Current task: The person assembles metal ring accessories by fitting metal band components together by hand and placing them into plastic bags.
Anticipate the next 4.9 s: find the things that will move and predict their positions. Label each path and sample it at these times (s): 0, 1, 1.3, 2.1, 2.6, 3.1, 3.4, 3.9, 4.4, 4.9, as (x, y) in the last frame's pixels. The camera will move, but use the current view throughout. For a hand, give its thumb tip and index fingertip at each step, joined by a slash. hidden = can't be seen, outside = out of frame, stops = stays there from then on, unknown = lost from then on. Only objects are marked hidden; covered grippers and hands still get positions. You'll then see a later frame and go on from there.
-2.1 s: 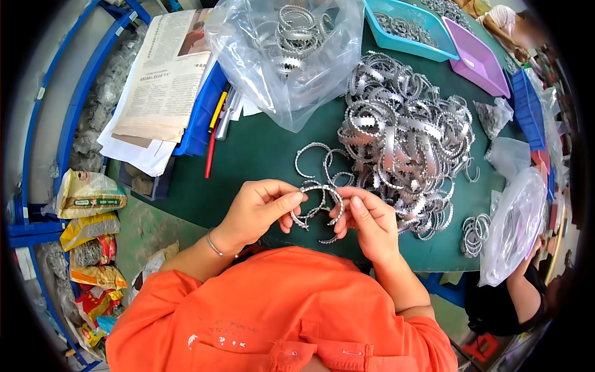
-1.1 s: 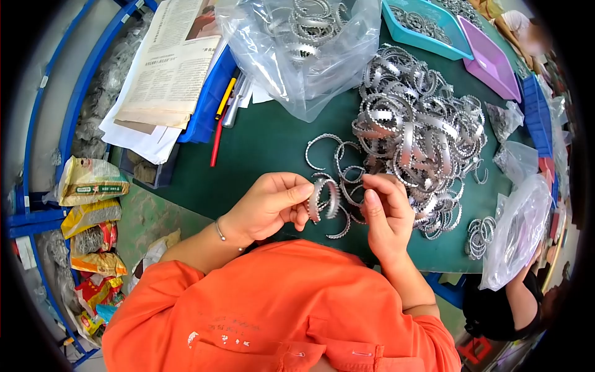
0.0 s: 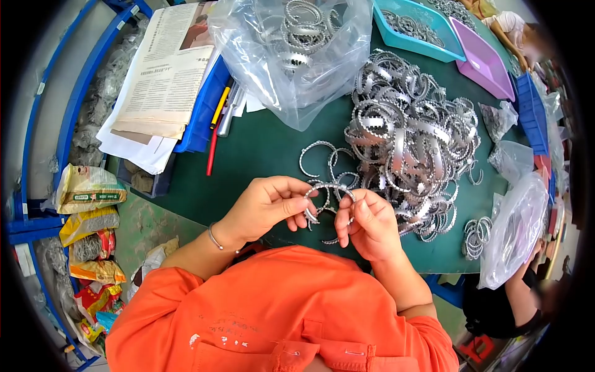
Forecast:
serrated silver open bangle: (329, 202) (328, 201) (329, 201) (329, 198) (328, 204) (335, 202) (346, 208) hidden hidden hidden
serrated silver open bangle: (318, 159) (318, 159) (318, 159) (318, 159) (318, 159) (318, 159) (318, 159) (318, 159) (313, 163) (322, 210)
left hand: (306, 202)/(314, 191) (295, 190)/(312, 188) (299, 195)/(313, 191) (298, 197)/(314, 192) (305, 204)/(318, 201) (298, 199)/(305, 184) (312, 219)/(317, 198) (303, 64)/(308, 53) (301, 153)/(299, 148) (307, 201)/(314, 193)
right hand: (361, 201)/(344, 204) (355, 196)/(340, 194) (356, 198)/(340, 195) (342, 220)/(351, 203) (335, 229)/(349, 206) (354, 214)/(363, 199) (354, 215)/(362, 195) (358, 218)/(365, 199) (356, 217)/(353, 209) (337, 228)/(342, 202)

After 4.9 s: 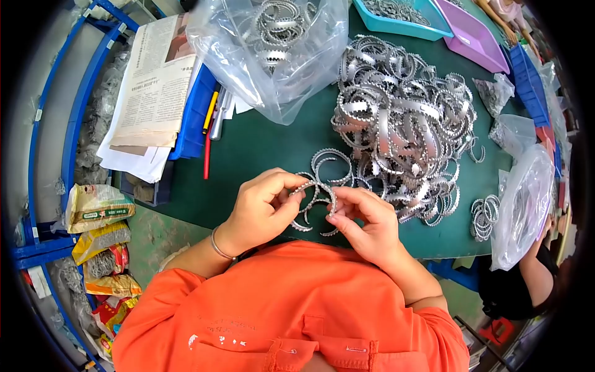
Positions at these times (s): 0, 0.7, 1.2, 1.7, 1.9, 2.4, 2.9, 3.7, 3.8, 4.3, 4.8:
serrated silver open bangle: (314, 201) (325, 197) (319, 198) (325, 195) (332, 196) (328, 194) (325, 195) (327, 194) (326, 196) (323, 195) (343, 219)
left hand: (299, 194)/(304, 185) (300, 210)/(308, 192) (292, 201)/(302, 198) (303, 199)/(311, 187) (304, 197)/(319, 184) (300, 195)/(314, 182) (291, 185)/(311, 181) (298, 198)/(304, 173) (297, 198)/(302, 173) (289, 195)/(284, 175) (327, 254)/(326, 238)
right hand: (332, 218)/(334, 191) (345, 208)/(343, 188) (346, 199)/(348, 180) (345, 205)/(343, 201) (362, 201)/(356, 199) (363, 188)/(347, 193) (359, 192)/(343, 192) (350, 207)/(360, 174) (346, 212)/(360, 178) (344, 211)/(349, 188) (328, 214)/(321, 191)

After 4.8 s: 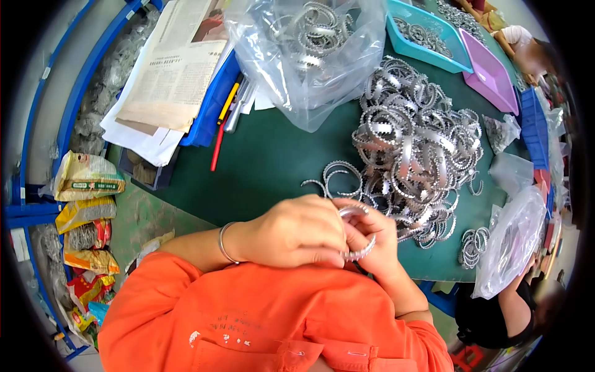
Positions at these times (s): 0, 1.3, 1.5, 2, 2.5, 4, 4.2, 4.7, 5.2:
serrated silver open bangle: hidden (344, 166) (333, 170) (330, 210) (334, 209) (336, 215) (341, 219) (472, 42) hidden
left hand: (338, 264)/(340, 250) (339, 199)/(340, 186) (326, 199)/(333, 179) (305, 217)/(323, 207) (315, 208)/(322, 193) (317, 221)/(324, 191) (318, 224)/(319, 200) (308, 197)/(311, 190) (316, 216)/(314, 200)
right hand: (338, 226)/(334, 203) (483, 162)/(497, 153) (448, 141)/(455, 125) (355, 217)/(352, 199) (354, 223)/(355, 206) (357, 227)/(376, 203) (354, 233)/(365, 212) (493, 47)/(486, 45) (404, 215)/(401, 208)

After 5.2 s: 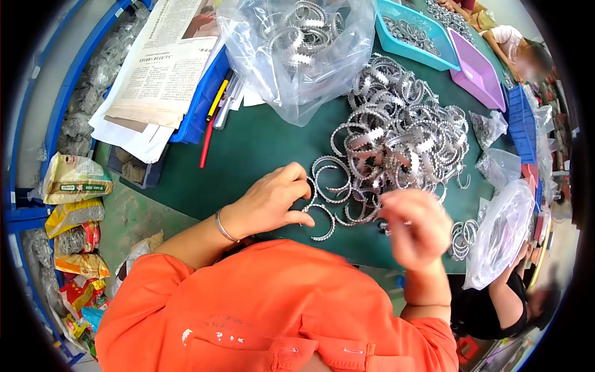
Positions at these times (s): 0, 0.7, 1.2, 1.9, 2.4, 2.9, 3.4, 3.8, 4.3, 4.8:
serrated silver open bangle: (298, 193) (328, 208) (322, 215) (329, 212) (336, 235) (363, 239) (353, 238) (347, 236) (348, 240) (350, 245)
left hand: (306, 210)/(304, 194) (312, 219)/(317, 201) (310, 209)/(317, 197) (309, 224)/(322, 191) (314, 241)/(319, 227) (344, 253)/(357, 234) (329, 236)/(337, 216) (318, 236)/(324, 222) (328, 241)/(333, 227) (319, 246)/(322, 239)
right hand: (394, 206)/(391, 199) (342, 218)/(347, 203) (334, 231)/(335, 210) (349, 221)/(343, 205) (358, 241)/(353, 228) (377, 244)/(374, 232) (365, 250)/(374, 238) (359, 250)/(381, 234) (356, 264)/(370, 241) (366, 247)/(372, 239)

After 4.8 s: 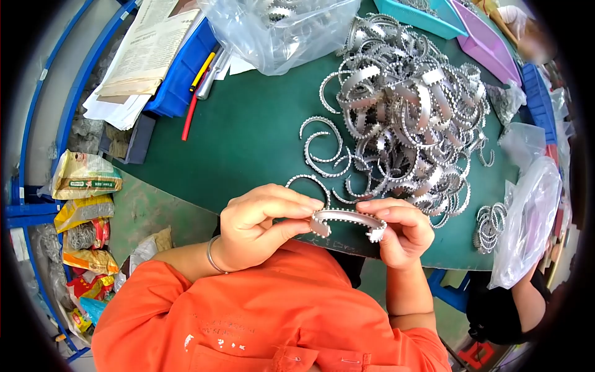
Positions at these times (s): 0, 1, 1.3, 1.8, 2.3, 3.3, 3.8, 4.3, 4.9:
serrated silver open bangle: (308, 193) (308, 193) (308, 206) (304, 198) (297, 196) (297, 200) (299, 197) (300, 191) (302, 177)
left hand: (305, 224)/(306, 210) (309, 6)/outside (310, 200)/(309, 183) (284, 190)/(286, 177) (277, 189)/(285, 172) (263, 202)/(275, 206) (268, 207)/(278, 210) (296, 204)/(294, 202) (287, 202)/(283, 192)
right hand: (370, 226)/(379, 214) (359, 212)/(360, 204) (352, 211)/(351, 203) (319, 200)/(319, 173) (340, 182)/(319, 171) (324, 196)/(315, 180) (356, 180)/(347, 166) (329, 192)/(325, 198) (334, 183)/(335, 172)

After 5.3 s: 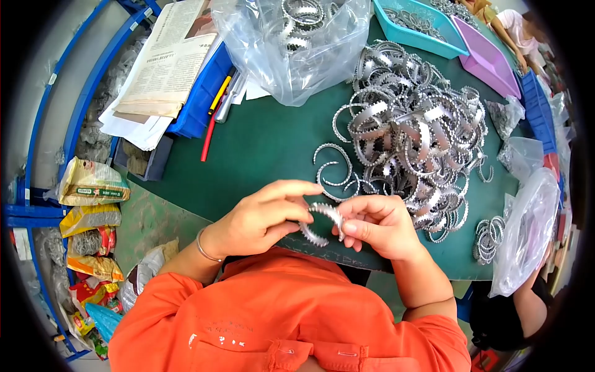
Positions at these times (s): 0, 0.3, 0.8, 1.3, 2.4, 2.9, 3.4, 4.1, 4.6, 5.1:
serrated silver open bangle: (322, 224) (323, 206) (320, 212) (317, 214) (315, 212) (316, 209) (320, 202) (321, 213) (422, 218) hidden
left hand: (297, 226)/(303, 217) (297, 214)/(311, 192) (289, 209)/(306, 200) (282, 201)/(301, 200) (288, 199)/(304, 199) (295, 208)/(309, 199) (298, 215)/(302, 181) (290, 215)/(281, 197) (309, 216)/(311, 210) (311, 219)/(313, 216)
right hand: (344, 224)/(335, 214) (350, 216)/(345, 211) (349, 203)/(332, 194) (346, 215)/(334, 197) (340, 212)/(336, 195) (338, 215)/(339, 198) (339, 222)/(338, 212) (340, 221)/(344, 204) (397, 286)/(425, 251) (522, 202)/(534, 209)

